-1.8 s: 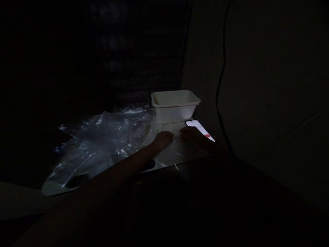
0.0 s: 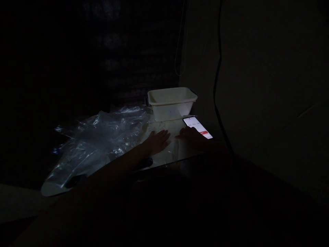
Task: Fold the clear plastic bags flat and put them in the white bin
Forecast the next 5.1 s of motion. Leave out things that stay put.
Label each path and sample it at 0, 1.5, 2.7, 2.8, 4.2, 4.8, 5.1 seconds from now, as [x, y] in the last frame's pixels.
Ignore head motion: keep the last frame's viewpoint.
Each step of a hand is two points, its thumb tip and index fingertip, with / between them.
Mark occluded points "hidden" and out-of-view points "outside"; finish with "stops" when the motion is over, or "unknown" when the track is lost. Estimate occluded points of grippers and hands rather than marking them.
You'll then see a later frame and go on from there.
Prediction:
left hand: [169, 142]/[170, 135] [164, 138]/[160, 130] unknown

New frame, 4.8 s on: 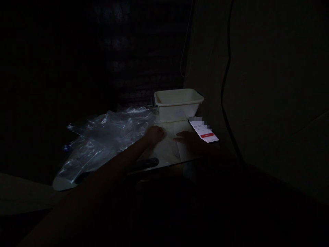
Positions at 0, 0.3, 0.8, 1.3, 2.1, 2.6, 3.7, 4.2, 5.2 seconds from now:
left hand: [162, 132]/[162, 137] [162, 133]/[162, 133] [171, 140]/[171, 133] stops
right hand: [187, 144]/[173, 140] [187, 144]/[174, 141] [181, 140]/[175, 136] [171, 139]/[170, 129] [174, 143]/[172, 132] [175, 153]/[171, 136] [175, 148]/[172, 136] [175, 160]/[170, 140] [176, 147]/[174, 138]

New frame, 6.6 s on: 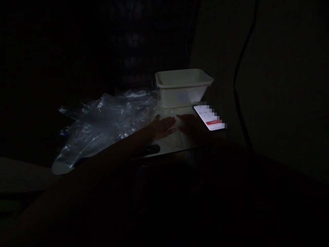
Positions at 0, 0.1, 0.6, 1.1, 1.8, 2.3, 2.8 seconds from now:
right hand: [178, 128]/[176, 117] [176, 125]/[176, 114] [175, 130]/[174, 116] [176, 140]/[172, 124] [178, 147]/[176, 126] [180, 134]/[177, 128] [184, 132]/[180, 129]

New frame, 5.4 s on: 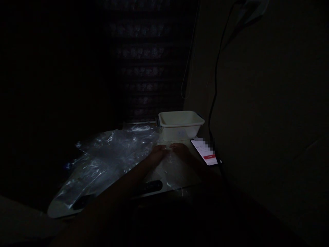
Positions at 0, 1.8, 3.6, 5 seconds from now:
right hand: [173, 148]/[169, 147] [174, 154]/[173, 150] [171, 162]/[162, 160] [176, 155]/[169, 154]

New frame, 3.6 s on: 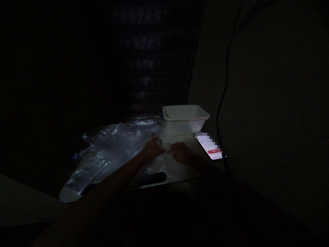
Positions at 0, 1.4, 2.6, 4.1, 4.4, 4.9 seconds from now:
right hand: [175, 155]/[165, 154] [180, 148]/[172, 148] [179, 148]/[177, 144] [199, 159]/[190, 154] [200, 169]/[191, 160] [196, 164]/[186, 162]

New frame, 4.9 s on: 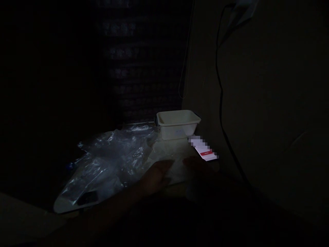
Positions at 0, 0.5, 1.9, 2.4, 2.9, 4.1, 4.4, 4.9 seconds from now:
clear plastic bag: [173, 161] [172, 154] [172, 155] [172, 155] [172, 157] stops
left hand: [169, 180]/[175, 164] [163, 163]/[165, 166] [158, 161]/[159, 156] [160, 164]/[159, 154] unknown
right hand: [190, 167]/[181, 165] [187, 157]/[181, 158] unknown

